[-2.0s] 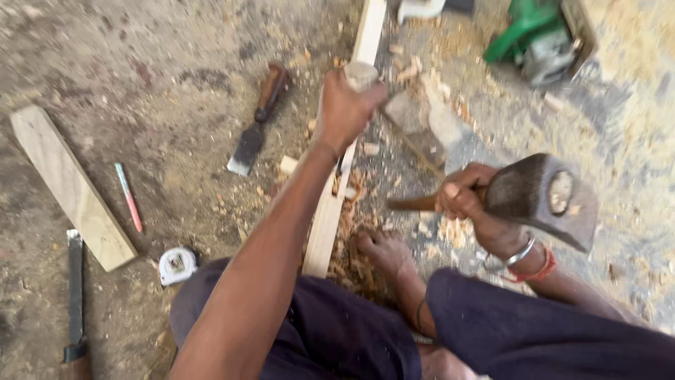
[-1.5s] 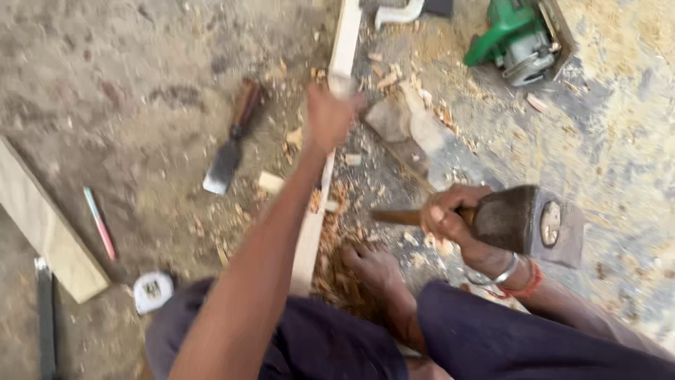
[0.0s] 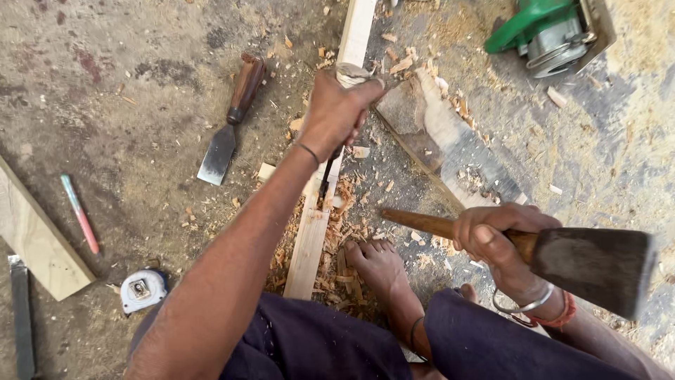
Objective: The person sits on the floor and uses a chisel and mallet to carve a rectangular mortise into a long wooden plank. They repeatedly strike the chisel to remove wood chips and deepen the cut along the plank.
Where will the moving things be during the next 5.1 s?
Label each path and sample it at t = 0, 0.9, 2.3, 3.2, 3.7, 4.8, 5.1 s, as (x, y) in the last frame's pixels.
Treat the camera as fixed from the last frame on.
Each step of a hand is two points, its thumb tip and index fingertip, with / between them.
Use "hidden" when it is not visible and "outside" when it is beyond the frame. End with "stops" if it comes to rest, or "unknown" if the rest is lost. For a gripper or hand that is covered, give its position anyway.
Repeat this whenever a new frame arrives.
iron adze hammer with wooden handle: (538, 250) (540, 247) (512, 257) (538, 247) (535, 249) (530, 252) (535, 248)
narrow chisel with pale-topped handle: (339, 132) (339, 132) (315, 248) (339, 172) (347, 133) (244, 182) (244, 182)
wide chisel with reddish-brown handle: (233, 118) (233, 118) (233, 118) (233, 118) (233, 118) (238, 95) (241, 69)
left hand: (382, 89)/(374, 103) (378, 73)/(365, 90) (344, 276)/(338, 251) (371, 173)/(353, 150) (362, 105)/(353, 97) (253, 98)/(230, 70) (262, 73)/(233, 27)
right hand: (483, 230)/(482, 242) (488, 229)/(481, 237) (360, 257)/(354, 245) (493, 226)/(487, 238) (482, 226)/(481, 244) (487, 230)/(485, 248) (489, 227)/(488, 243)

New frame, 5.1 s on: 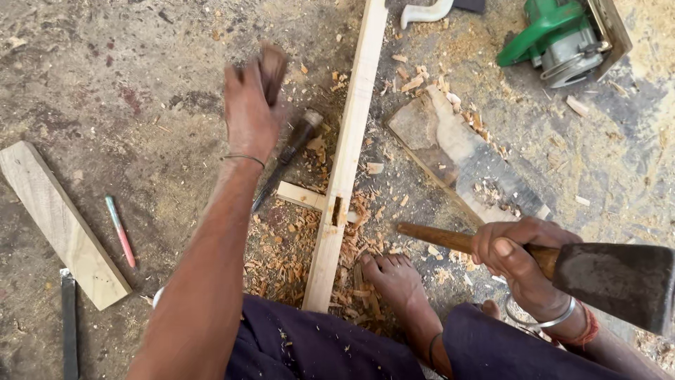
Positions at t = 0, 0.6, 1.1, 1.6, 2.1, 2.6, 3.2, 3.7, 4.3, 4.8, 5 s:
iron adze hammer with wooden handle: (555, 264) (554, 271) (562, 272) (558, 276) (560, 274) (561, 273) (563, 272) (462, 134) (413, 153) (430, 180) (451, 182)
wide chisel with reddish-brown handle: (264, 97) (332, 162) (310, 160) (317, 174) (322, 170) (324, 170) (326, 170) (326, 175) (335, 186) (355, 197) (363, 201)
left hand: (282, 98)/(257, 60) (376, 139)/(354, 157) (335, 124)/(313, 109) (352, 126)/(343, 146) (358, 120)/(349, 141) (360, 122)/(351, 142) (360, 124)/(349, 139) (368, 146)/(354, 147) (390, 174)/(371, 147) (411, 196)/(394, 151) (415, 201)/(409, 153)
right hand: (505, 242)/(506, 259) (505, 246)/(504, 263) (509, 243)/(515, 266) (502, 250)/(506, 265) (507, 249)/(509, 264) (507, 248)/(508, 261) (506, 248)/(507, 261) (444, 182)/(441, 190) (405, 190)/(422, 189) (437, 231)/(437, 215) (430, 207)/(433, 179)

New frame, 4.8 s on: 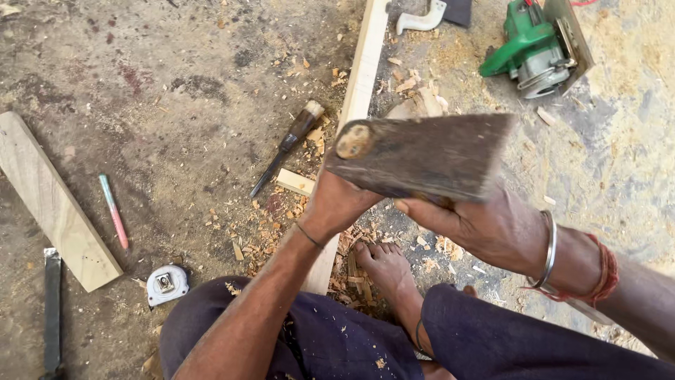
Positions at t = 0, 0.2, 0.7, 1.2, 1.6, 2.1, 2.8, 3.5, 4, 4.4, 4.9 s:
iron adze hammer with wooden handle: (422, 174) (443, 174) (488, 162) (463, 183) (477, 173) (472, 163) (483, 136) (540, 141) (462, 192) (491, 193) (494, 170)
wide chisel with reddish-brown handle: (363, 179) (370, 184) (374, 179) (346, 154) (352, 146) (345, 152) (362, 165) (367, 177) (341, 145) (340, 146) (344, 161)
left hand: (406, 186)/(391, 145) (410, 190)/(404, 148) (410, 194)/(405, 173) (380, 128)/(367, 134) (391, 136)/(371, 126) (392, 138)/(373, 142) (406, 167)/(387, 150) (408, 181)/(395, 157) (376, 117)/(367, 121) (379, 125)/(361, 122) (387, 148)/(371, 150)
right hand: (428, 221)/(426, 206) (424, 196)/(426, 171) (426, 190)/(438, 192) (446, 209)/(464, 227) (462, 202)/(487, 238) (449, 192)/(475, 228) (371, 256)/(361, 243) (365, 259)/(358, 244) (436, 220)/(428, 206) (374, 263)/(365, 252) (372, 262)/(365, 250)

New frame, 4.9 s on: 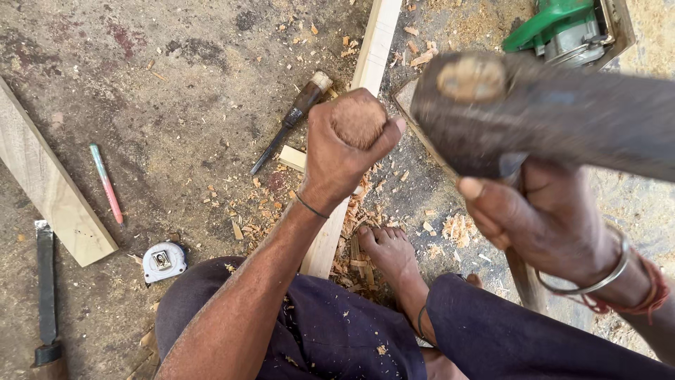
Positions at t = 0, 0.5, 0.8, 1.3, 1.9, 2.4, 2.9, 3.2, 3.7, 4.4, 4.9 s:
iron adze hammer with wooden handle: (508, 153) (511, 127) (523, 126) (491, 216) (530, 235) (548, 221) (550, 220) (552, 219) (553, 220) (536, 172) (464, 171)
wide chisel with reddish-brown handle: (353, 137) (370, 152) (386, 154) (364, 147) (330, 105) (380, 123) (393, 141) (399, 146) (408, 154) (407, 154) (386, 157)
left hand: (401, 124)/(383, 126) (418, 154)/(398, 128) (428, 156)/(419, 137) (401, 128)/(390, 111) (373, 76)/(329, 40) (424, 131)/(417, 97) (429, 154)/(434, 126) (433, 161)/(439, 133) (439, 172)/(445, 148) (433, 173)/(442, 147) (418, 172)/(425, 140)
right hand: (375, 242)/(367, 230) (374, 241)/(367, 229) (375, 241)/(368, 226) (367, 242)/(360, 229) (365, 243)/(353, 228) (364, 242)/(361, 228) stops

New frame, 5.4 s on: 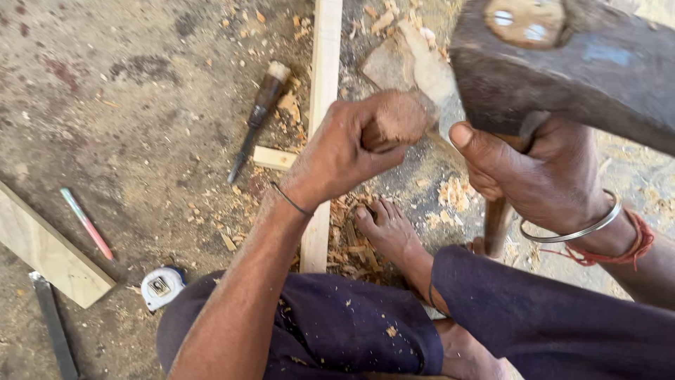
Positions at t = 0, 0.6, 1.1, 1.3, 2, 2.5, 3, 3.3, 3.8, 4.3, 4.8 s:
iron adze hammer with wooden handle: (527, 106) (542, 93) (577, 97) (580, 108) (483, 144) (418, 172) (475, 170) (479, 164) (497, 131) (443, 126) (516, 99)
wide chisel with reddish-brown handle: (374, 135) (372, 137) (338, 128) (371, 129) (364, 140) (338, 160) (351, 121) (352, 118) (365, 129) (353, 145) (354, 134)
left hand: (405, 147)/(404, 100) (405, 149)/(403, 111) (379, 129)/(364, 96) (398, 135)/(389, 84) (385, 156)/(384, 128) (383, 167)/(373, 150) (383, 129)/(374, 108) (387, 128)/(371, 98) (395, 144)/(386, 112) (376, 165)/(369, 146) (386, 146)/(379, 123)
right hand: (368, 226)/(362, 210) (372, 224)/(362, 211) (372, 226)/(362, 209) (369, 227)/(361, 211) (369, 227)/(360, 211) (365, 227)/(356, 203) (363, 226)/(354, 211) (363, 227)/(353, 213) (370, 228)/(358, 212) (420, 175)/(416, 153) (450, 145)/(457, 165)

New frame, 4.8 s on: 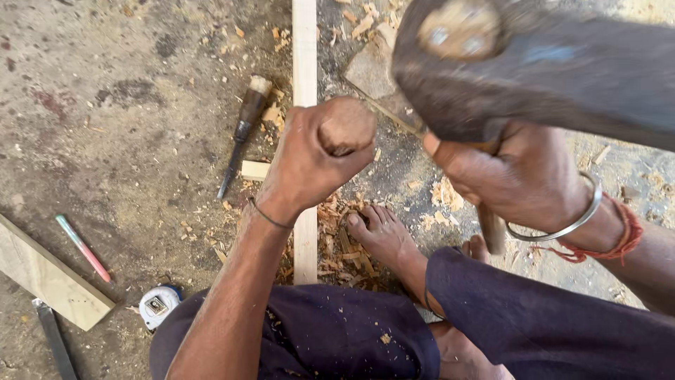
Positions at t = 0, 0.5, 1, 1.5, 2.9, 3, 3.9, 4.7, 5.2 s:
iron adze hammer with wooden handle: (490, 100) (499, 111) (524, 153) (525, 174) (504, 163) (512, 162) (512, 162) (526, 164) (529, 162)
narrow chisel with pale-topped handle: (243, 133) (243, 133) (243, 133) (243, 133) (243, 133) (243, 133) (249, 103) (283, 132) (329, 149)
wide chisel with reddish-brown handle: (335, 144) (339, 146) (312, 143) (278, 140) (319, 122) (259, 82) (169, 130) stops
left hand: (370, 153)/(362, 129) (366, 162)/(358, 138) (358, 135)/(333, 114) (320, 125)/(300, 115) (353, 106)/(332, 88) (308, 67)/(289, 53) (263, 105)/(239, 83) (319, 101)/(293, 88) (378, 137)/(368, 117)
right hand: (428, 150)/(437, 170) (354, 211)/(339, 188) (360, 222)/(349, 208) (368, 224)/(353, 213) (366, 220)/(355, 208) (365, 221)/(355, 209) (361, 224)/(350, 211) (365, 223)/(352, 213) (365, 225)/(355, 213)

